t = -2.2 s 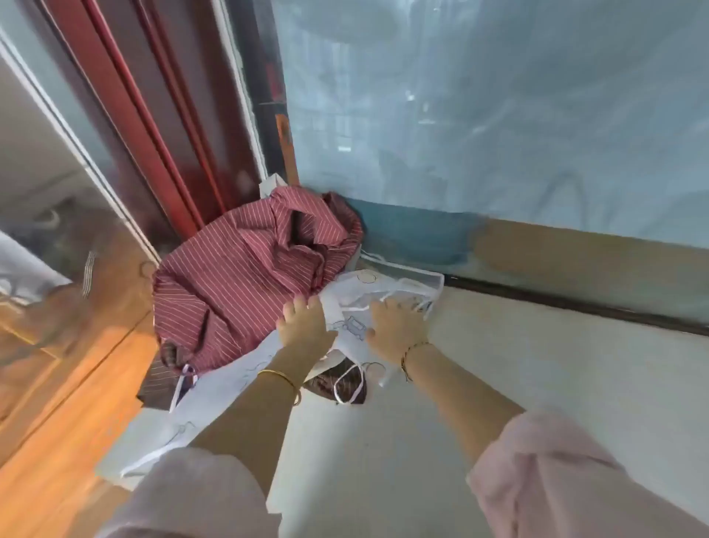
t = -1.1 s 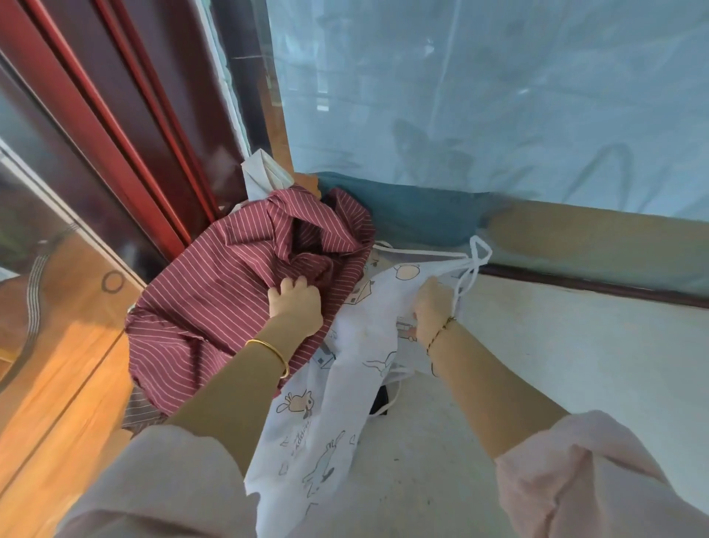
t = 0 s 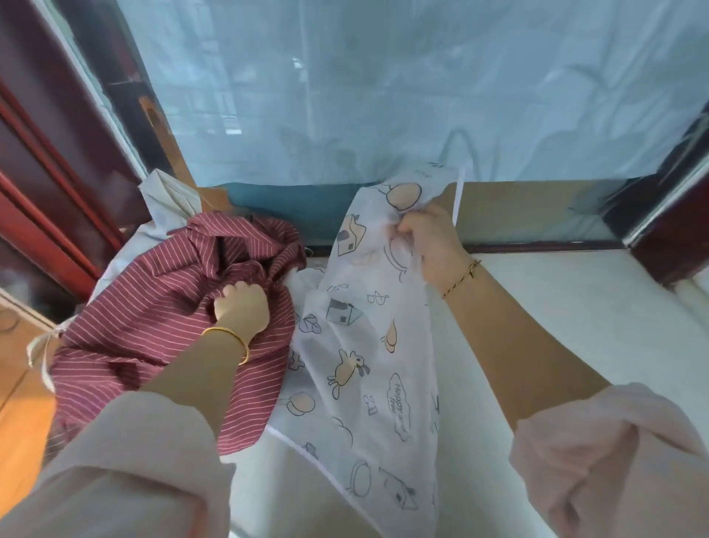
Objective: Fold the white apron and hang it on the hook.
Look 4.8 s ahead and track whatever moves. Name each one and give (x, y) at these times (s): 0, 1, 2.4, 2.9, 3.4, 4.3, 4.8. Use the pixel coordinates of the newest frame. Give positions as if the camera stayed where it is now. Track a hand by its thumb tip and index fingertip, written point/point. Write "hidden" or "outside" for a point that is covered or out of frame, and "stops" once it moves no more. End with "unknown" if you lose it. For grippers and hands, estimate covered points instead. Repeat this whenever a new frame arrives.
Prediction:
white cartoon-print apron: (366, 349) (424, 387) (601, 360) outside outside outside outside
red striped apron: (177, 327) (242, 355) (229, 292) stops
left hand: (255, 306)/(250, 288) (336, 344)/(318, 339) unknown
right hand: (402, 232)/(397, 215) (415, 256)/(409, 242) outside outside/(669, 376) outside outside outside

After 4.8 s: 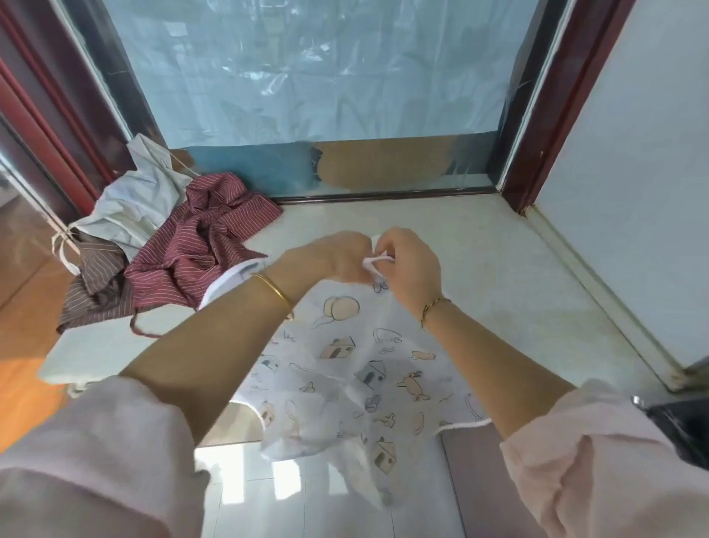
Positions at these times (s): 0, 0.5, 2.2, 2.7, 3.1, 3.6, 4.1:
white cartoon-print apron: (354, 372) (356, 378) (349, 420) (348, 385) (347, 379) (345, 371) (373, 251)
left hand: (376, 280)/(372, 272) (343, 297)/(356, 295) (251, 414)/(245, 406) (254, 345)/(251, 340) unknown
right hand: (372, 256)/(375, 249) (432, 332)/(441, 353) (440, 359)/(451, 366) (440, 313)/(455, 317) unknown

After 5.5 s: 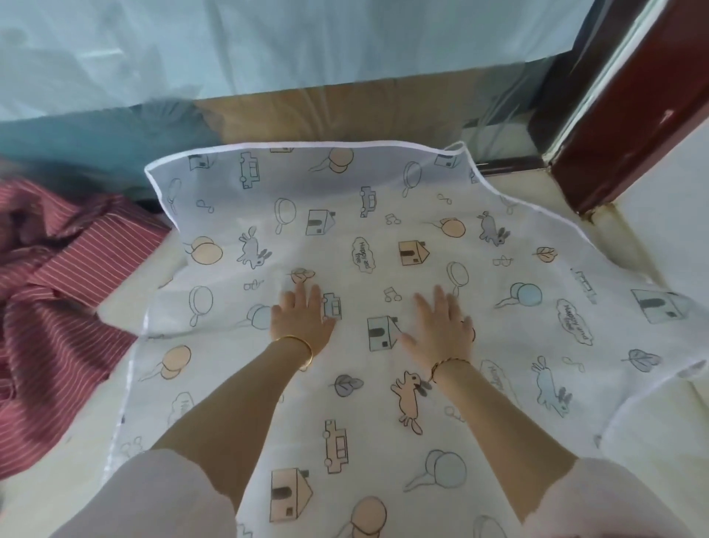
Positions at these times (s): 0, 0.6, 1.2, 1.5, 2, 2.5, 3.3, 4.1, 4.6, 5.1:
white cartoon-print apron: (371, 316) (373, 356) (378, 396) (376, 406) outside (325, 367) (303, 355) (331, 358) (382, 358) (389, 351)
left hand: (330, 313)/(314, 282) (386, 469)/(370, 459) outside/(377, 531) outside/(359, 506) outside (232, 286)/(238, 292) (230, 270)/(229, 263) (251, 270)/(256, 257) (394, 265)/(407, 248) (396, 271)/(403, 247)
right hand: (403, 334)/(419, 296) (429, 437)/(412, 419) outside/(423, 503) outside/(492, 510) outside (435, 254)/(436, 255) (341, 250)/(340, 241) (373, 257)/(368, 242) (456, 315)/(470, 306) (560, 141)/(542, 147)

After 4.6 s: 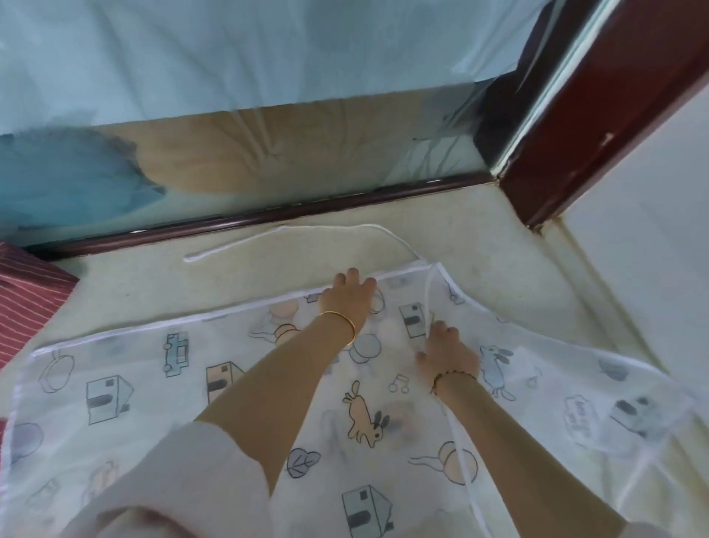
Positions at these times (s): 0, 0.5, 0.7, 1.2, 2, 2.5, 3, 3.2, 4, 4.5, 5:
white cartoon-print apron: (349, 405) (356, 399) (354, 395) (351, 390) (344, 395) (378, 386) (380, 384) (393, 387) (388, 387) (368, 377) (371, 393)
left hand: (352, 298)/(364, 277) (355, 303)/(359, 276) (352, 284)/(348, 271) (350, 285)/(339, 276) (333, 282)/(335, 263) (553, 356)/(556, 344) (478, 406)/(483, 347) (462, 421)/(492, 350) (625, 443)/(574, 407) (520, 435)/(518, 445) (562, 460)/(542, 455)
right hand: (422, 346)/(435, 334) (510, 165)/(492, 169) (454, 265)/(453, 277) (448, 277)/(447, 276) (453, 296)/(459, 281) (651, 436)/(664, 431) (668, 432)/(649, 433) outside/(697, 402) (675, 406)/(649, 407) (628, 397)/(631, 400) (643, 393)/(640, 385)

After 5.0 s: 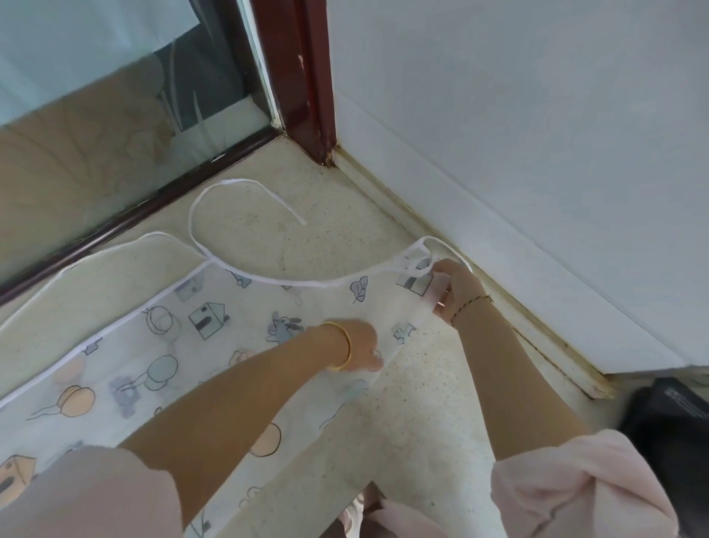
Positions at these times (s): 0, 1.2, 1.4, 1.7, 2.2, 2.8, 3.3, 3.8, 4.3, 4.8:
white cartoon-print apron: (166, 388) (175, 377) (168, 383) (170, 389) (168, 393) (166, 370) (205, 397) (172, 404) (151, 414) (144, 390)
left hand: (378, 357)/(353, 362) (357, 269)/(352, 278) (389, 329)/(367, 314) (368, 330)/(365, 323) (348, 322)/(337, 311) (333, 313)/(334, 310) (185, 299)/(187, 279) (117, 313)/(103, 307) (61, 337)/(64, 336) (7, 341)/(22, 324)
right hand: (425, 271)/(428, 265) (400, 305)/(383, 288) (389, 303)/(388, 293) (397, 297)/(388, 290) (384, 301)/(392, 281) (385, 280)/(382, 271) (255, 278)/(247, 269) (150, 296)/(146, 280) (148, 280)/(150, 292) (145, 253)/(145, 257)

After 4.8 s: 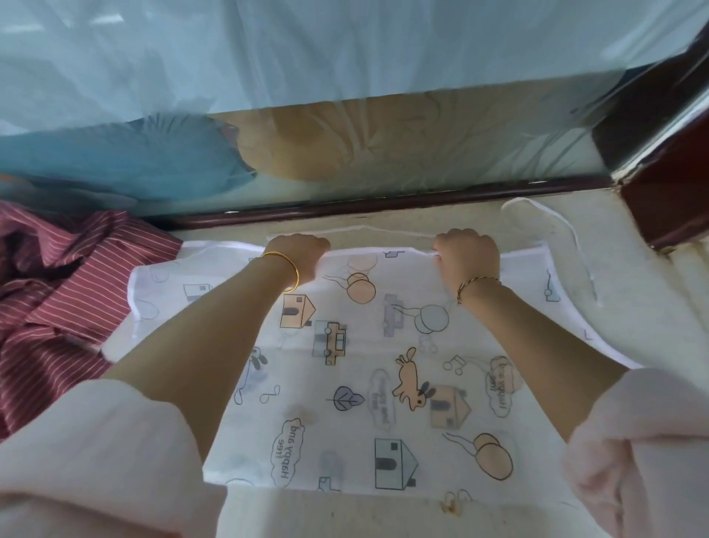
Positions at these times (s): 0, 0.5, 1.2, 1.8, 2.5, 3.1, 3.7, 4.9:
white cartoon-print apron: (382, 372) (397, 412) (391, 422) (396, 434) (405, 420) (385, 411) stops
left hand: (308, 260)/(319, 249) (274, 320)/(280, 323) (269, 457)/(288, 430) (265, 480)/(282, 455) (287, 395)/(290, 375) (174, 371)/(153, 337) (174, 377)/(146, 349) (85, 359)/(110, 363)
right hand: (450, 248)/(443, 250) (460, 355)/(442, 337) (445, 446)/(440, 419) (410, 494)/(424, 457) (335, 444)/(338, 379) (335, 458)/(341, 362) stops

